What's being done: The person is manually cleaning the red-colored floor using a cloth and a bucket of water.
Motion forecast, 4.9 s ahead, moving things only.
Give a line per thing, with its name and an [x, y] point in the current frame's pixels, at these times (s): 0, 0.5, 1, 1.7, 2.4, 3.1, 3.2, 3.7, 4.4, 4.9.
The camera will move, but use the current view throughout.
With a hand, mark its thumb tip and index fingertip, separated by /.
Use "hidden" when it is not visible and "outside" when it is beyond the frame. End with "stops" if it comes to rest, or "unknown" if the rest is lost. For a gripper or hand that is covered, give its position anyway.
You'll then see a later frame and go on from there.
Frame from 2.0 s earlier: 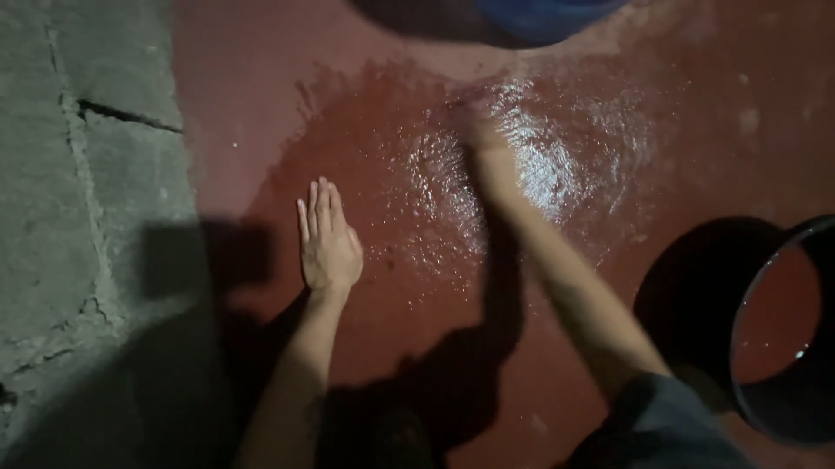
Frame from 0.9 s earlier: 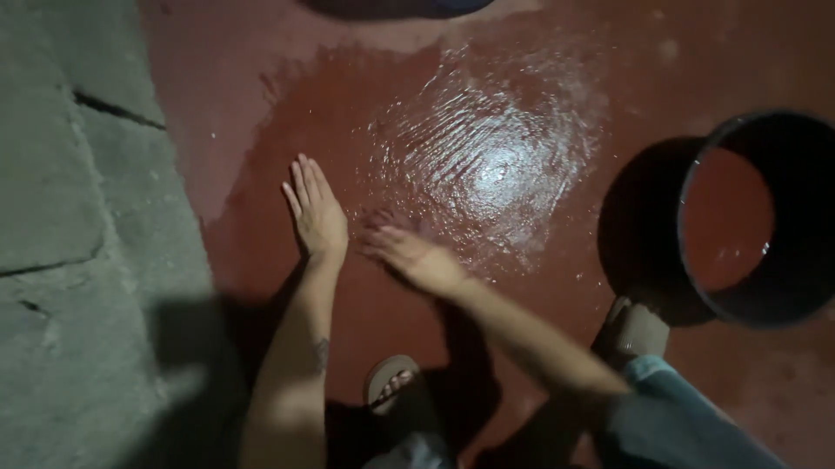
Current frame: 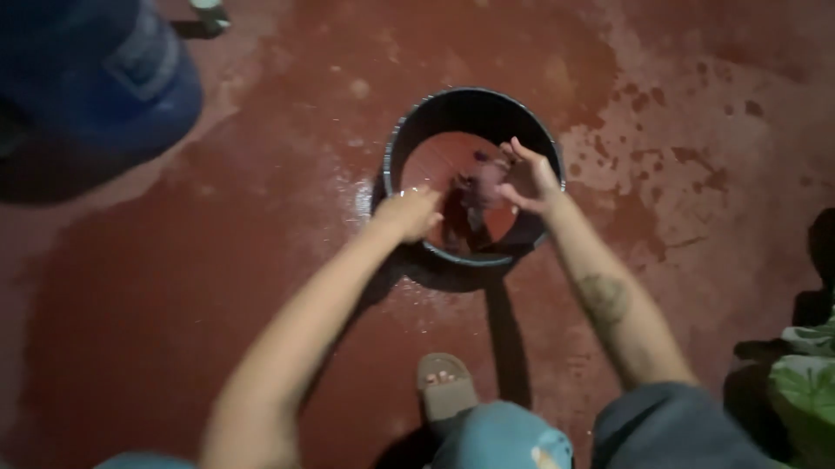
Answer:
mauve cleaning cloth: [481, 186] [452, 200] [457, 228] [461, 188] [474, 207] [443, 210] [440, 215] [478, 236] [432, 200] [475, 223]
left hand: [438, 219]/[434, 201] [456, 261]/[441, 224] [449, 273]/[444, 228] [437, 198]/[426, 176] [453, 239]/[449, 202] [426, 242]/[427, 227] [416, 272]/[418, 237] [425, 225]/[425, 220] [428, 200]/[407, 200] [472, 201]/[466, 205]
right hand: [506, 146]/[489, 149] [464, 240]/[469, 217] [455, 255]/[450, 238] [508, 209]/[500, 196] [534, 196]/[529, 190] [460, 246]/[460, 221] [467, 245]/[457, 227] [527, 217]/[526, 217] [449, 210]/[454, 210] [496, 205]/[476, 211]

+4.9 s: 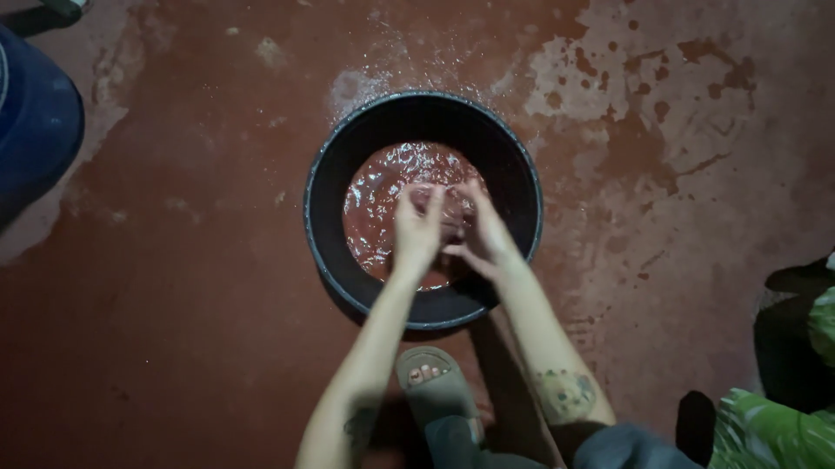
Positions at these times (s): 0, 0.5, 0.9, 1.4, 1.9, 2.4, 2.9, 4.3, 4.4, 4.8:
mauve cleaning cloth: [447, 212] [438, 211] [427, 221] [432, 221] [164, 243] [128, 314] [91, 352] [87, 288] [87, 288] [94, 215]
left hand: [437, 188]/[434, 188] [419, 189]/[438, 213] [398, 185]/[416, 208] [401, 192]/[426, 213] [143, 212]/[95, 188] [126, 341]/[84, 339] [158, 388]/[120, 385] [148, 397]/[106, 396] stops
right hand: [472, 185]/[450, 189] [439, 190]/[430, 194] [443, 184]/[435, 188] [451, 195]/[433, 207] [186, 239]/[197, 214] [176, 313]/[184, 288] [135, 352]/[93, 354] [119, 251]/[119, 229] [118, 302]/[97, 273] [109, 223]/[90, 206]

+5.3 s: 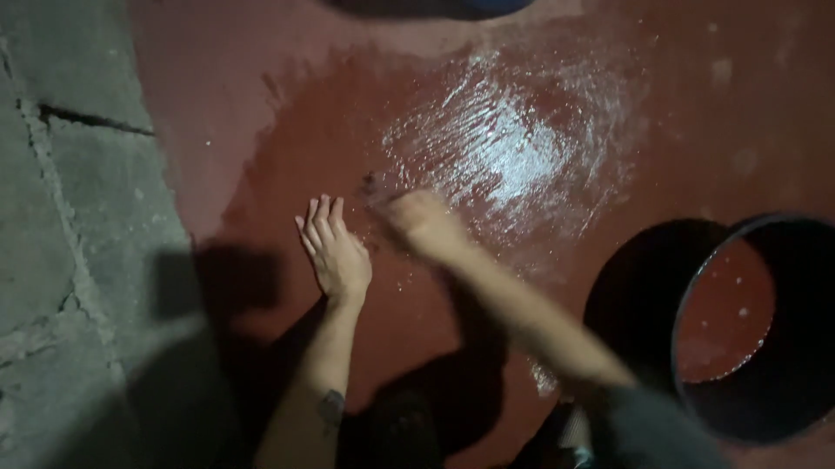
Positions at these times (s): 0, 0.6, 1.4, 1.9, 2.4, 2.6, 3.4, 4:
mauve cleaning cloth: [388, 205] [410, 233] [446, 218] [445, 223] [534, 147] [452, 166] [410, 132] [435, 212]
left hand: [348, 233]/[331, 201] [362, 212]/[361, 194] [402, 266]/[426, 252] [401, 201]/[390, 183] [363, 234]/[352, 211] [367, 234]/[350, 206] [368, 239]/[342, 203] [377, 241]/[352, 204]
right hand: [401, 220]/[391, 212] [419, 226]/[406, 217] [472, 235]/[477, 239] [489, 212]/[503, 195] [514, 162]/[520, 138] [444, 179]/[465, 143] [395, 140]/[387, 106] [414, 216]/[413, 184]

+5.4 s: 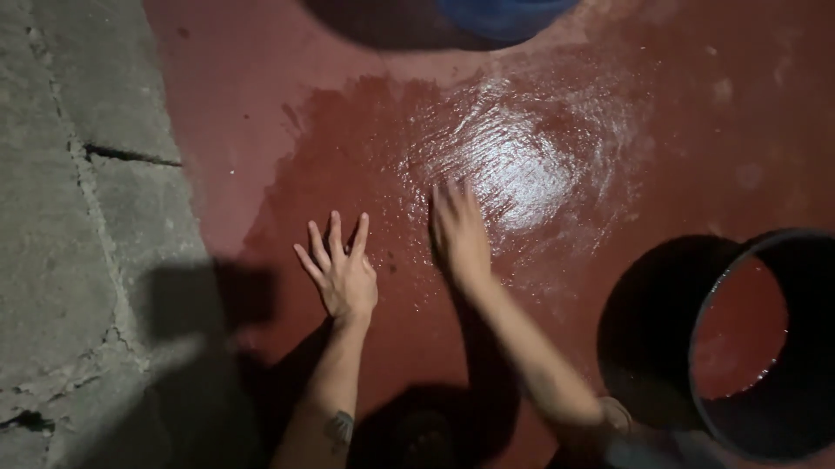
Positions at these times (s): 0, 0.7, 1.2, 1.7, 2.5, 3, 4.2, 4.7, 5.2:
mauve cleaning cloth: [451, 206] [462, 194] [429, 194] [422, 294] [450, 324] [319, 176] [451, 273] [508, 207] [551, 218]
left hand: [364, 257]/[364, 213] [364, 253]/[365, 211] [356, 256]/[333, 218] [365, 256]/[344, 218] [363, 258]/[345, 220] [351, 261]/[330, 226] [354, 276]/[340, 246] [347, 276]/[329, 250] [350, 284]/[334, 256]
right hand: [438, 218]/[437, 187] [446, 205]/[445, 175] [432, 211]/[414, 193] [417, 316]/[407, 289] [442, 348]/[431, 314] [327, 193]/[304, 172] [432, 279]/[435, 256] [481, 213]/[487, 189] [530, 209]/[520, 205]

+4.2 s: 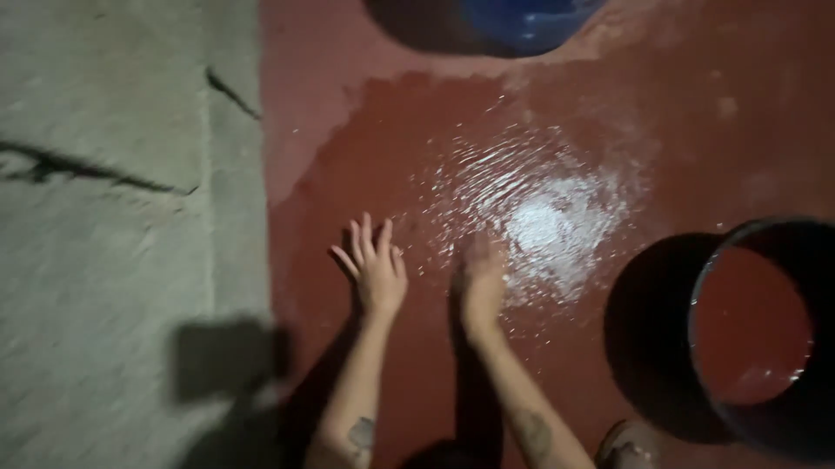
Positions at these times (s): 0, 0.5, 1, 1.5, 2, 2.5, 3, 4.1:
mauve cleaning cloth: [481, 257] [535, 196] [577, 209] [450, 225] [483, 257] [487, 322] [509, 256] [475, 199]
right hand: [463, 258]/[467, 239] [510, 199]/[516, 178] [556, 199]/[548, 195] [449, 241]/[432, 212] [468, 270]/[468, 240] [490, 330]/[478, 299] [499, 251]/[507, 237] [472, 200]/[465, 175]

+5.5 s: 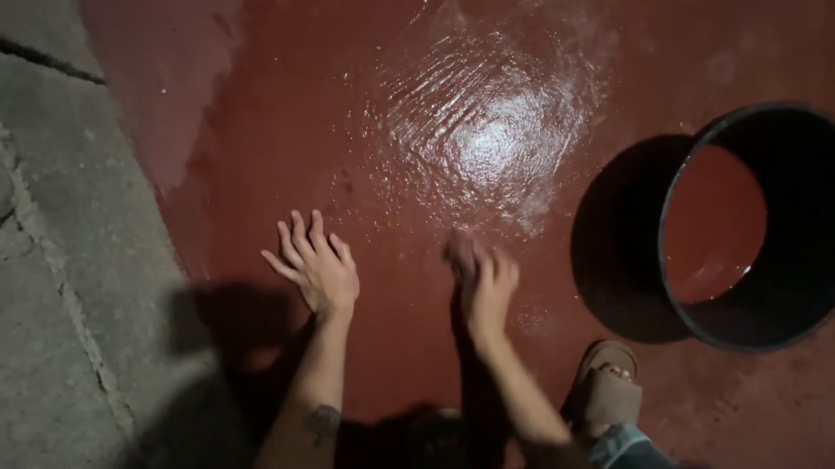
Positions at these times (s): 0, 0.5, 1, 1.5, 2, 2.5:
mauve cleaning cloth: [466, 257] [475, 119] [394, 136] [390, 234] [345, 102] [395, 196]
right hand: [471, 267]/[479, 245] [488, 132]/[491, 104] [393, 114]/[415, 111] [376, 262]/[390, 206] [356, 117]/[334, 86] [408, 204]/[384, 177]

